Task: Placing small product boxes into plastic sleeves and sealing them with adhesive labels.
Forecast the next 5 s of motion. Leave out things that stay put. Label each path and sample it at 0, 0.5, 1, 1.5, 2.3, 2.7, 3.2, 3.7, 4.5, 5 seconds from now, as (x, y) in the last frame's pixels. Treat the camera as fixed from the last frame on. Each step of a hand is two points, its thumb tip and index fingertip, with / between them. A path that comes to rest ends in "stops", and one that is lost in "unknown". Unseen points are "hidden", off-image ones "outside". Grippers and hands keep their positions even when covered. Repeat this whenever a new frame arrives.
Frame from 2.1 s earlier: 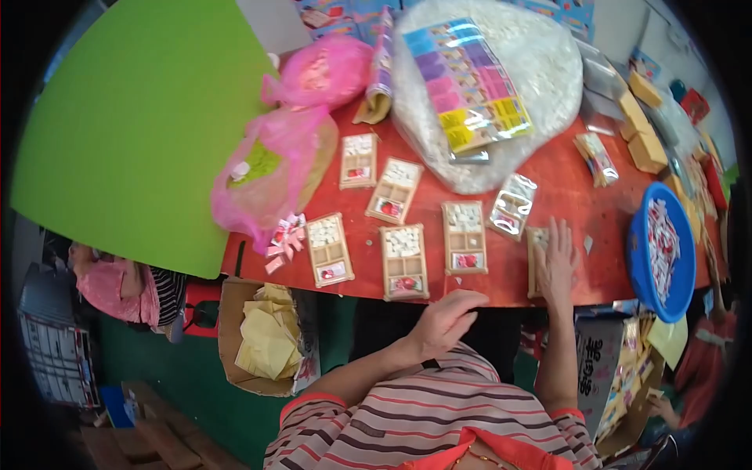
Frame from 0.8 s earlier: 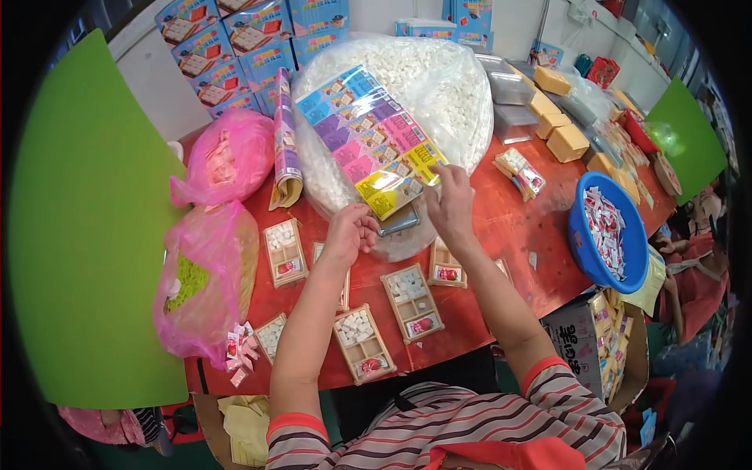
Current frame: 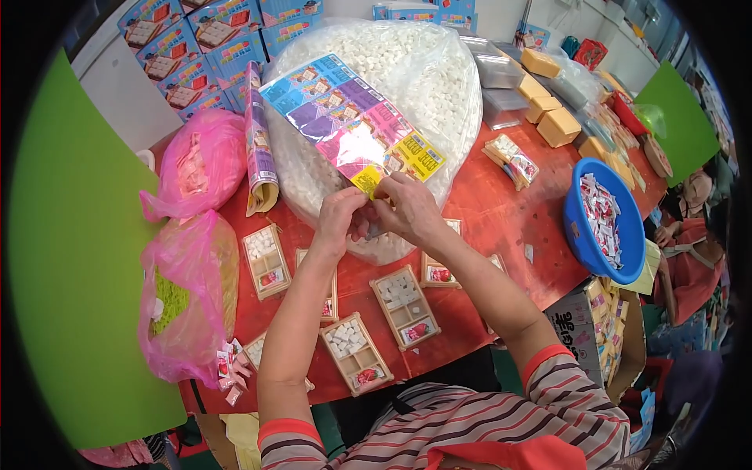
multicolored label sheet: (350, 123) (349, 123) (353, 120) (339, 122) (319, 138) (314, 141) (311, 141) (326, 125) (326, 150) (326, 150)
yellow label strip: (405, 180) (406, 177) (406, 173) (407, 166) (396, 158) (392, 158) (391, 158) (492, 147) (531, 326) (516, 322)
yellow label strip: (389, 162) (389, 161) (389, 154) (384, 155) (374, 156) (371, 157) (368, 156) (372, 153) (363, 169) (363, 169)
pink label strip: (374, 146) (373, 145) (373, 139) (366, 144) (352, 148) (348, 151) (347, 151) (350, 141) (342, 157) (342, 157)
left hand: (362, 195)/(372, 205) (361, 200)/(371, 210) (351, 181)/(366, 196) (361, 187)/(369, 192) (358, 190)/(370, 188) (358, 191)/(368, 188) (356, 189)/(367, 189) (341, 190)/(346, 201) (499, 319)/(504, 296) (488, 325)/(489, 304)
right hand: (379, 202)/(382, 195) (375, 199)/(380, 197) (377, 201)/(379, 197) (375, 201)/(384, 196) (380, 200)/(379, 197) (378, 202)/(377, 196) (379, 193)/(380, 192) (540, 152)/(528, 150) (536, 329)/(530, 319) (523, 318)/(526, 313)

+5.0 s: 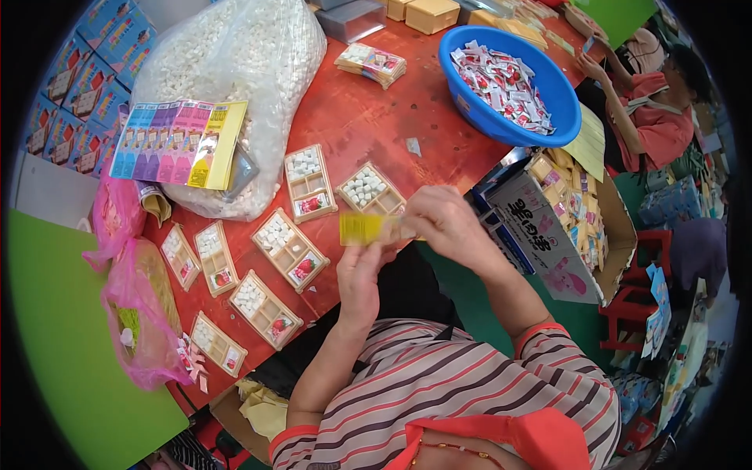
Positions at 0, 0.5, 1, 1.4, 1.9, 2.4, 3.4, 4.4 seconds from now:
yellow label strip: (385, 229) (409, 165) (363, 184) (365, 206) (376, 223) (377, 230) (384, 221) (395, 213)
small beige candy box: (374, 199) (380, 207) (382, 214) (379, 214) (378, 213) (378, 212) (385, 212) (390, 200)
left hand: (367, 241)/(371, 218) (408, 246)/(392, 215) (403, 249)/(392, 225) (397, 252)/(392, 232) (397, 252)/(392, 236) (399, 251)/(390, 230) (401, 249)/(396, 233) (389, 235)/(375, 204)
right hand: (412, 222)/(415, 215) (427, 160)/(427, 161) (367, 177)/(367, 181) (373, 195)/(372, 194) (380, 212)/(382, 209) (386, 218)/(384, 213) (373, 185)/(377, 175) (403, 175)/(389, 162)

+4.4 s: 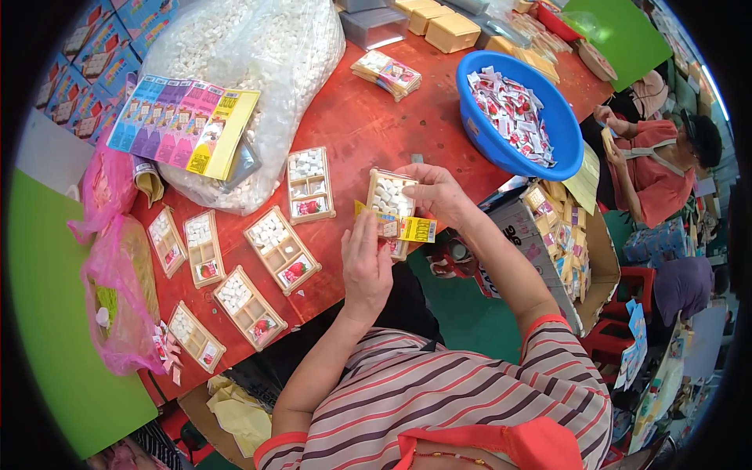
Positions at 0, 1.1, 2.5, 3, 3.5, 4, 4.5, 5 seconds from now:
yellow label strip: (394, 226) (403, 283) (392, 230) (387, 97) (385, 73) (394, 73) stops
small beige candy box: (390, 213) (366, 290) (385, 218) (381, 88) (380, 67) (393, 69) stops
left hand: (384, 247)/(375, 215) (372, 279)/(377, 283) (382, 231)/(383, 207) (364, 192)/(361, 171) (212, 191)/(212, 183) (216, 175)/(221, 179) (210, 171)/(216, 172) (213, 170)/(219, 172)
right hand: (406, 189)/(393, 174) (405, 276)/(405, 271) (399, 234)/(395, 214) (393, 97)/(391, 87) (379, 64)/(381, 53) (223, 161)/(217, 156) (212, 167)/(212, 162) (211, 157)/(216, 156)

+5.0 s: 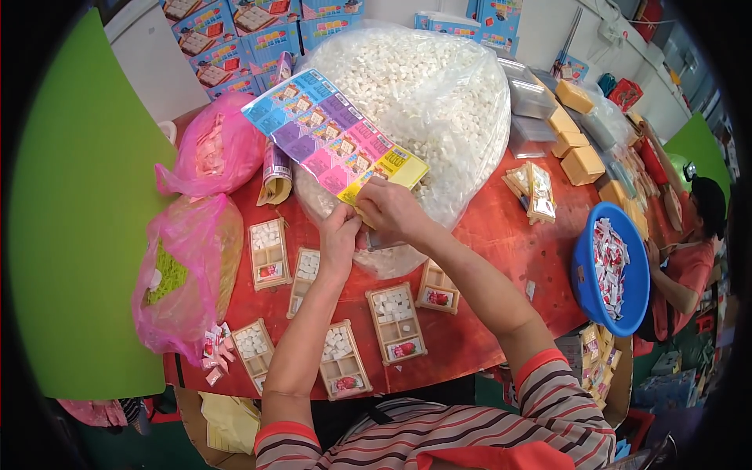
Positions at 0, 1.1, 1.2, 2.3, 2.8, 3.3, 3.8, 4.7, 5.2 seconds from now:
yellow label strip: (372, 175) (374, 171) (386, 164) (433, 338) (404, 361) (458, 348) (480, 376) (475, 330) (471, 328)
small beige candy box: (439, 286) (439, 286) (439, 286) (439, 286) (451, 274) (489, 321) stops
left hand: (357, 216)/(363, 220) (353, 214)/(358, 220) (350, 217)/(356, 222) (424, 344)/(426, 318) (380, 355)/(382, 331) (430, 341)/(443, 320) (424, 357)/(433, 344) (435, 323)/(431, 322) (431, 325)/(424, 318)
right hand: (363, 203)/(366, 203) (360, 209)/(362, 203) (367, 189)/(368, 187) (441, 347)/(436, 342) (434, 301)/(432, 292) (475, 350)/(475, 341) (498, 367)/(500, 364) (491, 320)/(495, 321) (483, 319)/(489, 319)

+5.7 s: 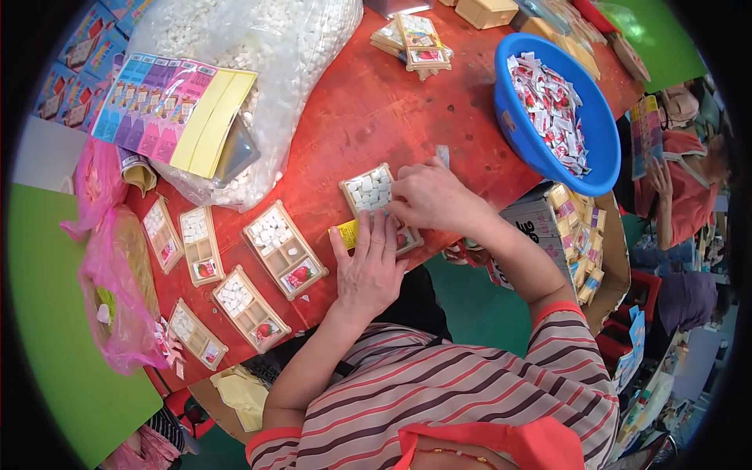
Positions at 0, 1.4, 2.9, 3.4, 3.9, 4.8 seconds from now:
yellow label strip: (374, 227) (426, 237) (447, 290) (411, 326) (416, 310) (386, 81)
small beige candy box: (380, 211) (433, 229) (412, 279) (387, 338) (392, 312) (382, 77)
left hand: (405, 262)/(389, 221) (425, 272)/(429, 238) (398, 277)/(403, 265) (399, 315)/(398, 324) (393, 291)/(394, 298) (364, 294)/(364, 260)
right hand: (398, 201)/(403, 196) (442, 245)/(431, 238) (457, 281)/(451, 280) (412, 327)/(416, 316) (419, 301)/(424, 285) (397, 87)/(407, 75)

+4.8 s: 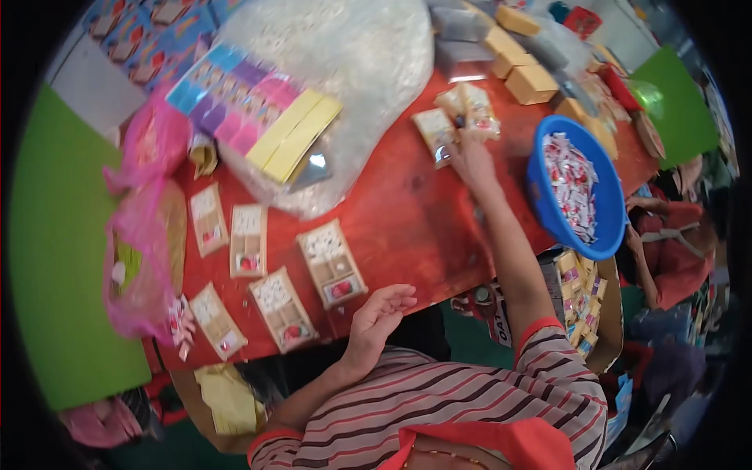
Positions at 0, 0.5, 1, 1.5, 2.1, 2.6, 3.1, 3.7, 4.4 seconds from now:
multicolored label sheet: (253, 110) (253, 110) (253, 110) (257, 110) (243, 114) (233, 113) (232, 114) (237, 118) (260, 119)
pink label strip: (263, 115) (263, 115) (263, 115) (276, 120) (269, 128) (259, 128) (258, 129) (268, 120) (478, 158)
small beige candy box: (331, 263) (330, 262) (413, 255) (420, 255) stops
left hand: (398, 314)/(404, 286) (363, 311)/(355, 281) (365, 260)/(359, 237) (266, 158)/(270, 155) (260, 168)/(264, 165) (253, 172)/(256, 169) (251, 169)/(256, 170) (254, 175)/(256, 175) (257, 184)/(239, 166)
right hand: (449, 148)/(458, 139) (328, 258)/(316, 229) (408, 246)/(394, 219) (410, 242)/(401, 222) (265, 167)/(266, 161) (256, 169)/(257, 163) (258, 169)/(258, 162) (261, 150)/(264, 149) (530, 150)/(511, 144)

